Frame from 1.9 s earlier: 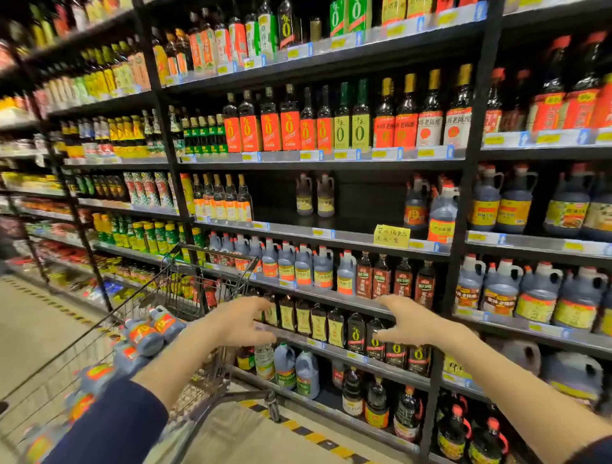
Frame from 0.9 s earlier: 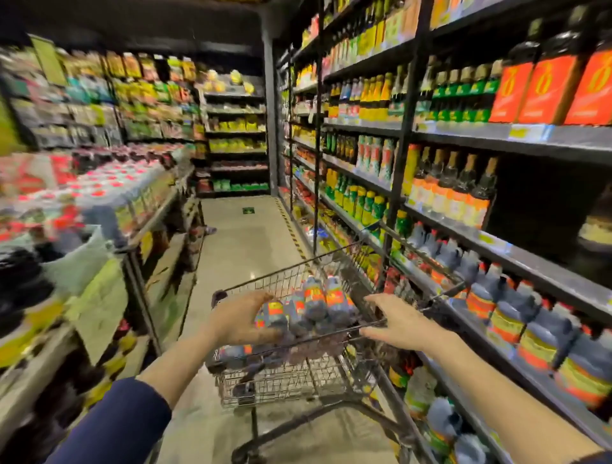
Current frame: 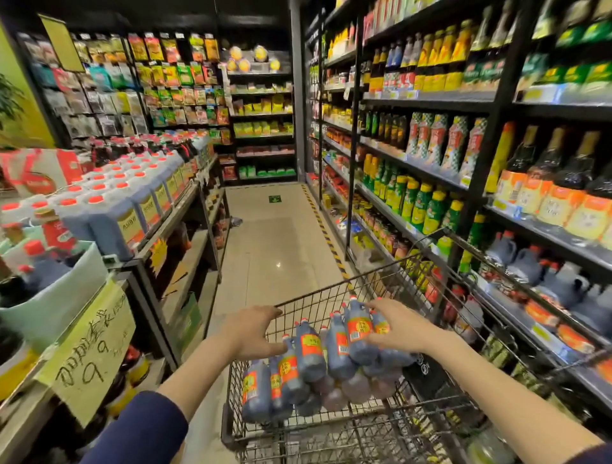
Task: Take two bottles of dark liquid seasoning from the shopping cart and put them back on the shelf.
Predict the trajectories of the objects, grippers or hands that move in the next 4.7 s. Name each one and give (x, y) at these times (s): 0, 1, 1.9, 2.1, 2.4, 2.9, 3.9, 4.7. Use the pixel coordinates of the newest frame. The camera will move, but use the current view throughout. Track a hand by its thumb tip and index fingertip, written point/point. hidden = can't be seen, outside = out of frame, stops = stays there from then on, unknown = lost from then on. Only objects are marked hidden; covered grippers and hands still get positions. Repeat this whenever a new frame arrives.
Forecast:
dark vinegar jug with red label and yellow circle: (360, 331) (360, 331) (360, 331) (359, 326) (358, 324) (358, 319) (395, 257) outside
dark vinegar jug with red label and yellow circle: (382, 327) (382, 327) (382, 327) (388, 333) (386, 344) (387, 344) (441, 272) outside
left hand: (288, 344)/(281, 305) (364, 329)/(355, 320) (379, 336)/(348, 339) (376, 329)/(357, 339) (372, 330)/(357, 332) (370, 324)/(358, 321) (407, 262)/(395, 265) outside
right hand: (362, 337)/(362, 305) (405, 306)/(402, 297) (398, 333)/(398, 324) (392, 341)/(392, 325) (373, 354)/(402, 336) (377, 348)/(398, 341) (420, 283)/(446, 272) outside

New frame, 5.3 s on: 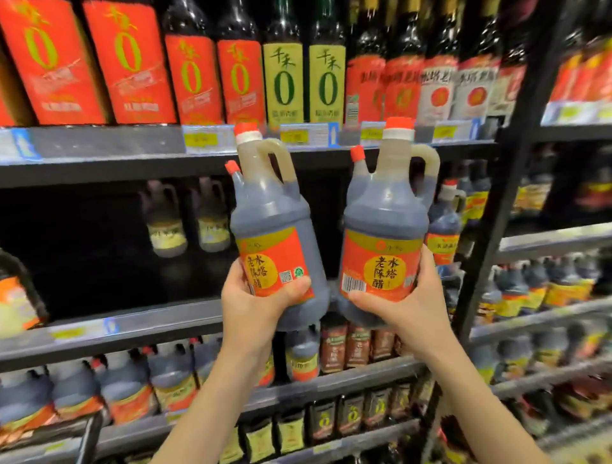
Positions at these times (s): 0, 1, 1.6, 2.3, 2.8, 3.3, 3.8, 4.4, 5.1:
dark vinegar jug with red label and yellow circle: (277, 237) (369, 209) (388, 212) (387, 219) (380, 220) (379, 224) (381, 225) (396, 188) (396, 188)
dark vinegar jug with red label and yellow circle: (382, 234) (470, 214) (473, 207) (476, 210) (465, 211) (463, 210) (457, 212) (443, 209) (427, 212)
left hand: (305, 285)/(276, 256) (395, 240)/(370, 219) (400, 240)/(379, 204) (400, 248)/(373, 218) (400, 243)/(366, 228) (391, 257)/(370, 234) (392, 256)/(372, 233) (452, 228)/(446, 188) (436, 232)/(430, 184)
right hand: (344, 301)/(387, 242) (426, 250)/(466, 221) (442, 246)/(467, 208) (443, 248)/(474, 213) (428, 246)/(463, 213) (428, 248)/(459, 215) (423, 248)/(454, 219) (411, 253)/(444, 212) (404, 247)/(427, 220)

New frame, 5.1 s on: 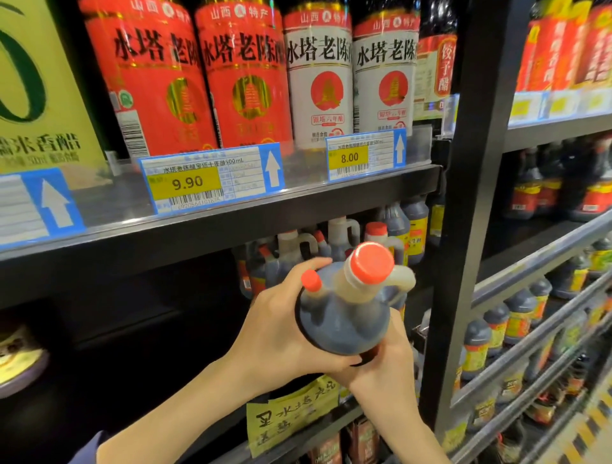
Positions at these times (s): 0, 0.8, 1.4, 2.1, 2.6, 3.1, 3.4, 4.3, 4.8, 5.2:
dark vinegar jug with red label and yellow circle: (346, 308) (322, 324) (322, 320) (327, 322) (328, 322) (330, 316) (330, 312) (313, 299) (313, 299) hidden
left hand: (368, 360)/(342, 256) (342, 346)/(311, 293) (316, 386)/(308, 344) (325, 382)/(311, 353) (327, 333)/(304, 292) (323, 329)/(312, 311) (329, 328)/(311, 297) outside unknown
right hand: (324, 356)/(352, 306) (307, 385)/(331, 324) (323, 334)/(344, 286) (320, 328)/(352, 313) (314, 374)/(336, 318) (315, 373)/(346, 332) (319, 372)/(347, 330) outside/(327, 407) outside unknown

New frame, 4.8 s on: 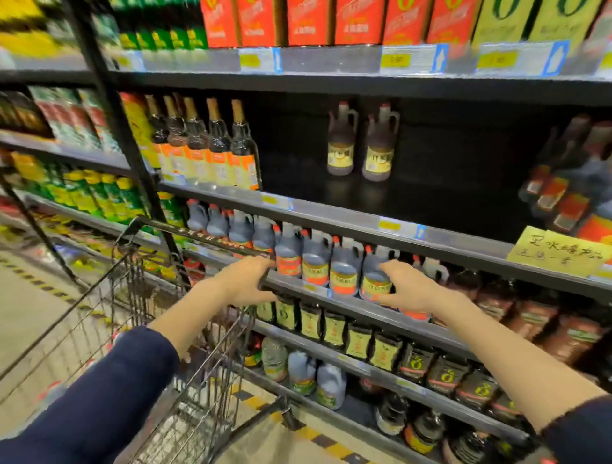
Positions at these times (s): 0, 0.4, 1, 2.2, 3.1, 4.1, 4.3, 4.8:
dark vinegar jug with red label and yellow circle: hidden (81, 426) (81, 426) (81, 426) (76, 432) (72, 434) (72, 431) (59, 427)
left hand: (277, 293)/(274, 260) (131, 330)/(125, 301) (9, 396)/outside (101, 410)/(45, 436) (89, 410)/(59, 434) (81, 406)/(57, 432) (79, 406)/(54, 429) (71, 397)/(54, 421)
right hand: (369, 295)/(376, 272) (222, 301)/(228, 265) (117, 326)/(117, 304) (126, 361)/(131, 354) (116, 402)/(125, 384) (108, 416)/(137, 377) (108, 414)/(135, 379) (92, 410)/(118, 394)

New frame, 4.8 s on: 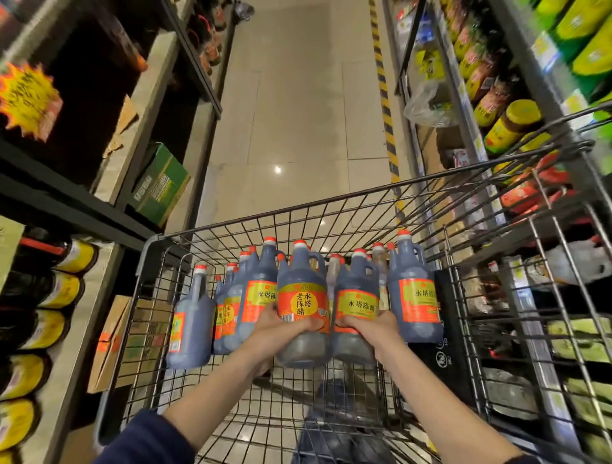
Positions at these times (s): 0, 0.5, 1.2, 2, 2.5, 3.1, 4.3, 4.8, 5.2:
dark vinegar jug with red label and yellow circle: (303, 306) (310, 301) (580, 358) hidden hidden hidden hidden hidden hidden
dark vinegar jug with yellow rectangular label: (357, 308) (385, 292) outside hidden hidden hidden hidden hidden hidden
left hand: (327, 327)/(303, 308) (344, 347)/(306, 302) outside/(534, 313) unknown
right hand: (332, 324)/(358, 316) (360, 331)/(384, 301) outside unknown

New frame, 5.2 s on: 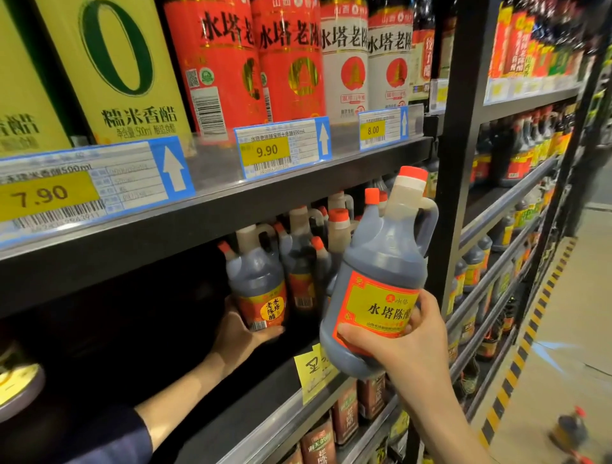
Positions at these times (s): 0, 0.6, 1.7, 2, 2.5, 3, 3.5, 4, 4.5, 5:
dark vinegar jug with red label and yellow circle: (257, 284) (258, 285) (230, 273) stops
dark vinegar jug with yellow rectangular label: (378, 284) (377, 281) (324, 312) (291, 300) (283, 306) (292, 304) stops
left hand: (284, 332)/(252, 300) (283, 337)/(261, 298) (358, 338)/(325, 262) (312, 340)/(298, 277) (309, 346)/(280, 306) (313, 336)/(281, 281) (292, 390)/(268, 335) (299, 372)/(285, 350) (309, 363)/(275, 346) (306, 360)/(282, 351)
right hand: (337, 335)/(384, 282) (336, 333)/(381, 277) (277, 380)/(327, 317) (249, 372)/(303, 305) (275, 363)/(299, 307) (277, 368)/(316, 319) (309, 361)/(327, 320) (301, 358)/(322, 341) (301, 354)/(314, 338) (295, 347)/(325, 332)

